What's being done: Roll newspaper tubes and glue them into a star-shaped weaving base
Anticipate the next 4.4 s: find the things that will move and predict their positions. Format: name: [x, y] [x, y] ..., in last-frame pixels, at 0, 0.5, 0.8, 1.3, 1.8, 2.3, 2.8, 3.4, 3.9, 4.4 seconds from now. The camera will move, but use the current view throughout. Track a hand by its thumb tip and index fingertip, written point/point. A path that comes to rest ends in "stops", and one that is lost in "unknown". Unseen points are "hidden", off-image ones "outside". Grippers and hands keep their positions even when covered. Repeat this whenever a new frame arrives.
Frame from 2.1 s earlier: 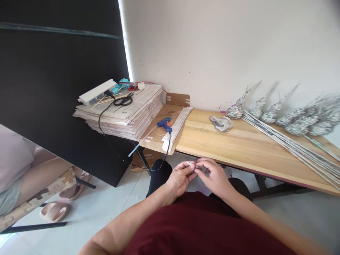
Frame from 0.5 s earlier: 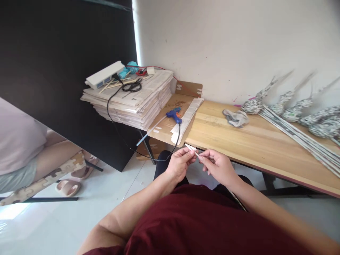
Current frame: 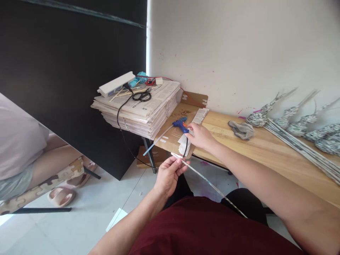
blue hot glue gun: [181, 124] [193, 111] [218, 116] [231, 156] [238, 163] [232, 166] [230, 165] [230, 167] [229, 169] [225, 175]
single rolled newspaper tube: [208, 183] [205, 184] [210, 179] [216, 183] [222, 188] [222, 192] [221, 192] [219, 190] stops
left hand: [181, 159]/[181, 159] [184, 165]/[183, 162] [184, 152]/[182, 149] [194, 151]/[189, 145] [200, 152]/[192, 145] [199, 154]/[190, 145] [199, 154]/[190, 144] [197, 155]/[189, 144] stops
right hand: [186, 134]/[186, 128] [192, 114]/[195, 112] [222, 124]/[220, 124] [228, 168]/[219, 163] [228, 175]/[221, 166] [226, 179]/[218, 172] [223, 177]/[216, 166] [222, 178]/[215, 168] [222, 178]/[221, 175] [220, 181]/[221, 176]

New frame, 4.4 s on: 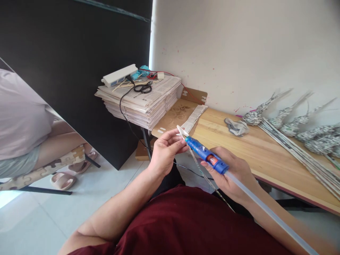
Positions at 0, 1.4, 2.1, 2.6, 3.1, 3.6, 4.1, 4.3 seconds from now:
blue hot glue gun: [208, 156] [218, 139] [215, 139] [195, 120] [177, 118] stops
single rolled newspaper tube: [202, 170] [200, 180] [197, 179] [188, 176] [189, 178] [205, 175] [232, 181] [238, 178]
left hand: [188, 141]/[182, 130] [189, 145]/[186, 133] [186, 144]/[182, 133] [175, 143]/[169, 136] [177, 147]/[172, 141] [186, 142]/[180, 135] [204, 150]/[199, 147] [209, 152]/[205, 147]
right hand: [205, 163]/[206, 159] [215, 145]/[212, 154] [212, 144]/[211, 155] [195, 124]/[193, 125] [179, 122]/[180, 115] [190, 150]/[187, 155] [208, 154]/[202, 163] [216, 155]/[207, 166]

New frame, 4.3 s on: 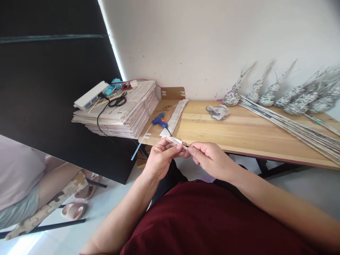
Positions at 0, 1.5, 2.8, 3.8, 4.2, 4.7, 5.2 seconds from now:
single rolled newspaper tube: [212, 163] [211, 168] [211, 162] [224, 179] [228, 182] [214, 159] [267, 138]
left hand: [182, 147]/[180, 142] [183, 153]/[181, 150] [176, 146]/[176, 146] [182, 154]/[183, 154] [189, 157]/[190, 158] [179, 138]/[176, 138] [193, 134]/[190, 129]
right hand: [189, 147]/[187, 159] [189, 152]/[191, 167] [189, 153]/[191, 159] [193, 159]/[196, 173] [198, 160]/[199, 175] [219, 163]/[212, 165] [271, 140]/[262, 142]

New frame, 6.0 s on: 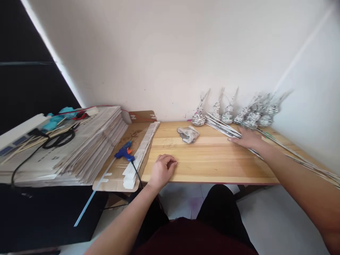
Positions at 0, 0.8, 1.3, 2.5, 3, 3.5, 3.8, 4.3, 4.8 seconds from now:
bundle of rolled newspaper tubes: [255, 145] [252, 144] [253, 145] [268, 150] [261, 149] [265, 149] stops
left hand: [174, 163]/[176, 162] [151, 139]/[145, 133] [147, 139]/[145, 135] [172, 134]/[171, 132] unknown
right hand: [229, 137]/[238, 127] [228, 133]/[231, 132] [229, 133]/[231, 132] [233, 131]/[231, 132] [226, 132]/[231, 132] [227, 131]/[229, 132] [227, 130]/[229, 130] [228, 130]/[229, 129] [304, 153]/[302, 151]

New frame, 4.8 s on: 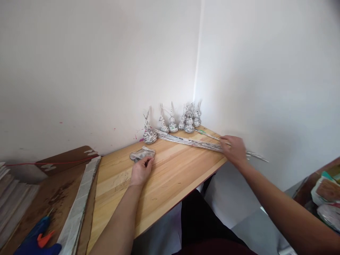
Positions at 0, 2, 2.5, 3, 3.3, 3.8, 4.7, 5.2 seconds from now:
bundle of rolled newspaper tubes: [203, 145] [201, 144] [200, 145] [199, 146] [199, 148] [201, 149] [211, 142] hidden
right hand: [221, 140]/[220, 138] [259, 158]/[254, 157] unknown

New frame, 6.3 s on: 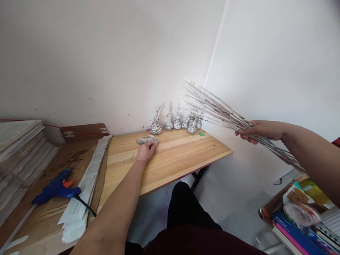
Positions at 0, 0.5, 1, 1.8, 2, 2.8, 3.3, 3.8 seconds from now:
bundle of rolled newspaper tubes: [240, 125] [206, 143] [192, 146] [153, 96] [152, 93] [152, 100] [163, 130] [185, 173]
left hand: [156, 144]/[156, 146] [171, 148]/[172, 136] [180, 141]/[182, 142] [166, 118]/[161, 114] [165, 115]/[161, 112] [165, 117]/[162, 120] [180, 132]/[176, 133] [157, 133]/[154, 129]
right hand: [235, 130]/[239, 135] [202, 149]/[207, 151] unknown

